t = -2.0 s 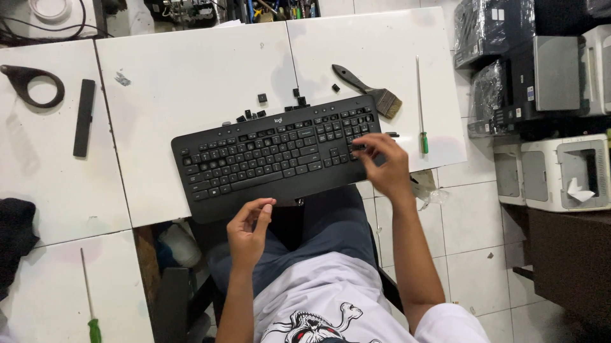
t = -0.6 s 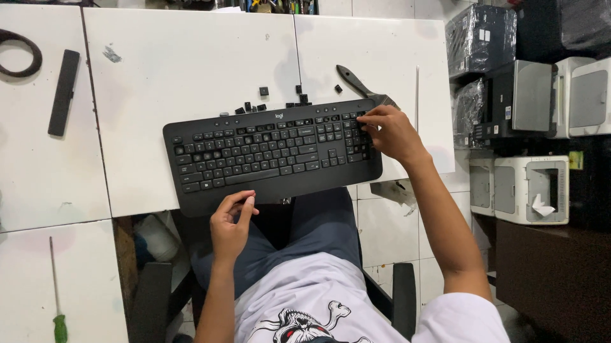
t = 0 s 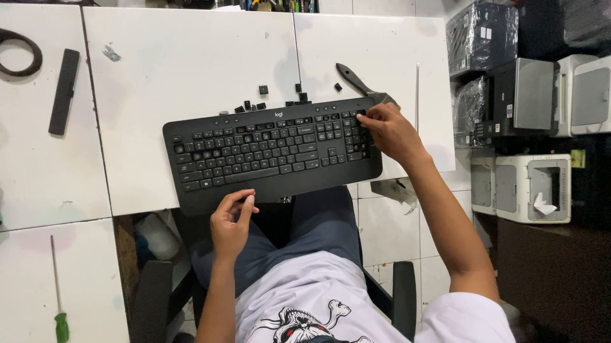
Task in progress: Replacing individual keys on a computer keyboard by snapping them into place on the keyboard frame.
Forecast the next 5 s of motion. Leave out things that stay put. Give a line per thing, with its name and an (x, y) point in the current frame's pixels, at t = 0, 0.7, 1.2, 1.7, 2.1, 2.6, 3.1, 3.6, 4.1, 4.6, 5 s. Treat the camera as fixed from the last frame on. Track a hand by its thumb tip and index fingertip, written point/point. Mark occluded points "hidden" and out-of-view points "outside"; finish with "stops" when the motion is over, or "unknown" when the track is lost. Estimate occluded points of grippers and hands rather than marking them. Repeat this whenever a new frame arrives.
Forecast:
black keycap: (338, 87) (338, 87) (338, 87) (338, 87) (338, 87) (338, 87) (338, 87) (335, 86) (338, 95) (303, 201) (296, 211)
left hand: (251, 199)/(252, 191) (251, 198)/(252, 191) (251, 199)/(252, 192) (251, 200)/(252, 193) (253, 199)/(254, 192) (255, 199)/(256, 191) (245, 200)/(246, 194) (218, 204)/(213, 196) (227, 201)/(225, 194) (301, 214)/(297, 196) (294, 216)/(294, 203)
right hand: (368, 122)/(357, 118) (370, 125)/(358, 120) (367, 123)/(358, 117) (364, 122)/(358, 117) (364, 122)/(360, 117) (367, 126)/(361, 123) (354, 138)/(359, 117) (331, 90)/(331, 77) (334, 100)/(332, 88) (307, 199)/(303, 188) (302, 213)/(300, 201)

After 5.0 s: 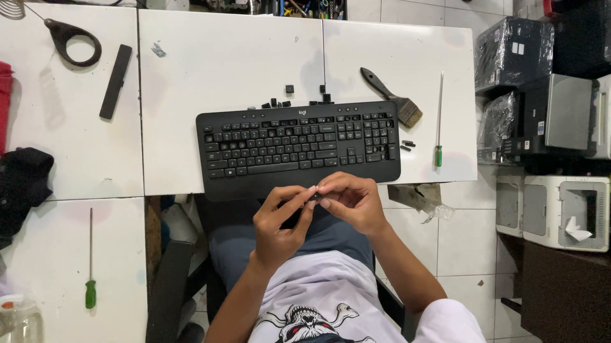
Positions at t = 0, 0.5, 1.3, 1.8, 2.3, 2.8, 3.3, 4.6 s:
black keycap: (316, 196) (319, 189) (384, 116) (383, 116) hidden hidden hidden hidden
left hand: (313, 201)/(314, 188) (318, 194)/(316, 183) (367, 139)/(370, 121) (379, 138)/(379, 116) (380, 139)/(380, 116) (382, 139)/(382, 113) (382, 139)/(380, 113) (385, 151)/(382, 118)
right hand: (321, 202)/(320, 190) (323, 194)/(319, 188) (385, 115)/(383, 109) (385, 116)/(382, 111) (387, 118)/(382, 118) (386, 116)/(383, 108) (389, 119)/(384, 114) (342, 84)/(341, 68)

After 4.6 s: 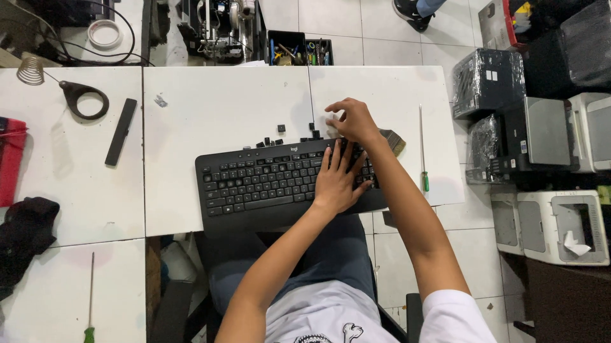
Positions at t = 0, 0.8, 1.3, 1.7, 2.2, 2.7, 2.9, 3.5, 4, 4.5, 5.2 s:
black keycap: (316, 134) (315, 140) (314, 144) (311, 185) (305, 208) (301, 221) (303, 229) (305, 223) (373, 180) (372, 177) hidden
left hand: (373, 181)/(367, 151) (360, 188)/(354, 170) (291, 177)/(285, 156) (311, 195)/(310, 174) (302, 215)/(306, 195) (306, 230)/(299, 210) (315, 235)/(302, 224) (309, 223)/(307, 224) (316, 224)/(319, 215) (313, 223)/(316, 214) (301, 215)/(304, 207)
right hand: (328, 122)/(326, 108) (309, 131)/(301, 125) (320, 146)/(307, 136) (319, 185)/(312, 175) (312, 216)/(311, 205) (309, 226)/(304, 214) (311, 229)/(300, 218) (307, 230)/(304, 214) (373, 186)/(373, 174) (377, 186)/(369, 178) (386, 177)/(381, 165)

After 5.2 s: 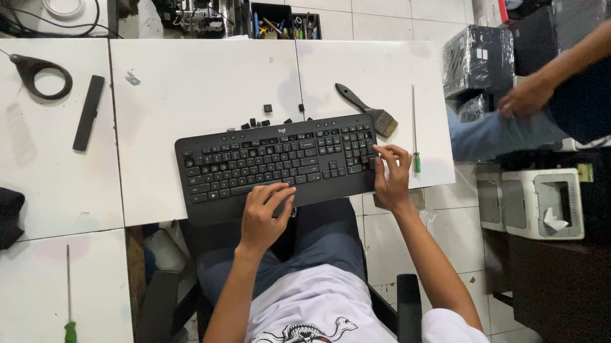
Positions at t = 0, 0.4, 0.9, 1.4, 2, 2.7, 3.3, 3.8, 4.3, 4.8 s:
black keycap: (267, 108) (267, 108) (267, 108) (265, 108) (271, 107) (278, 106) (275, 174) (267, 196) (220, 165) (224, 166)
black keycap: (265, 123) (265, 123) (265, 123) (265, 123) (268, 115) (270, 106) stops
left hand: (292, 198)/(295, 190) (292, 196)/(285, 177) (298, 206)/(286, 169) (298, 207)/(286, 168) (298, 207)/(287, 169) (298, 207)/(286, 169) (276, 192)/(271, 173) (270, 196)/(264, 191) (222, 183)/(217, 171) (226, 183)/(220, 169)
right hand: (378, 157)/(373, 145) (342, 104)/(337, 99) (288, 116)/(277, 110) (276, 113)/(267, 108) (254, 124)/(247, 125) (279, 114)/(270, 101) (283, 180)/(270, 164) (272, 202)/(264, 191) (229, 166)/(222, 160) (235, 168)/(226, 167)

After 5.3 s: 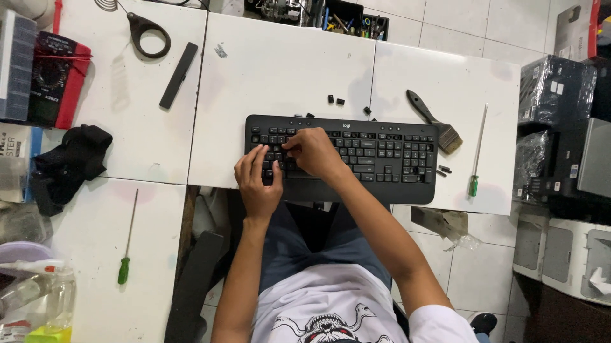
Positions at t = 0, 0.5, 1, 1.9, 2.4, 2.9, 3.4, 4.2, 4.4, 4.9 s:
black keycap: (284, 149) hidden hidden hidden hidden hidden (286, 148) (282, 148) (279, 151) (282, 165)
left hand: (275, 163)/(267, 146) (283, 165)/(282, 152) (283, 165)/(280, 151) (282, 165)/(280, 151) (282, 166)/(282, 151) (277, 170)/(278, 150) (276, 172)/(277, 151) (280, 165)/(278, 150) (275, 161)/(275, 148) (280, 160)/(280, 153)
right hand: (291, 153)/(285, 149) (289, 160)/(280, 151) (288, 152)/(286, 146) (288, 153)/(286, 148) (290, 152)/(291, 152) (288, 154)/(286, 147) (287, 150)/(287, 142) (287, 150)/(283, 144) (279, 156)/(279, 143) (283, 173)/(281, 163)

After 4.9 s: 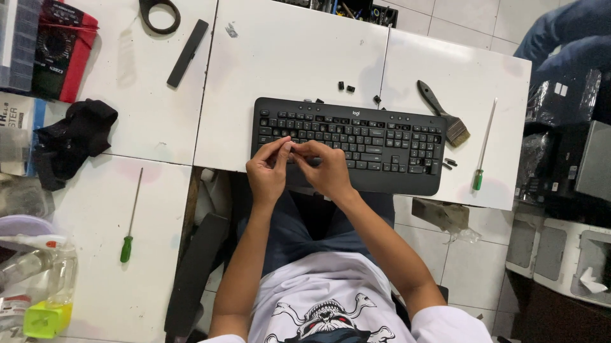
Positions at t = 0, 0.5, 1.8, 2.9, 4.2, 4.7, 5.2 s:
black keycap: (341, 85) (341, 85) (341, 85) (333, 101) (319, 169) (339, 136) (344, 121)
left hand: (290, 144)/(290, 137) (295, 156)/(291, 133) (276, 146)/(286, 133) (286, 146)/(286, 132) (318, 173)/(317, 162) (336, 145)/(337, 131) (336, 136)/(339, 122)
right hand: (292, 157)/(291, 146) (300, 162)/(295, 152) (293, 135)/(296, 136) (333, 104)/(330, 95) (322, 175)/(321, 168) (348, 143)/(343, 136) (349, 125)/(345, 119)

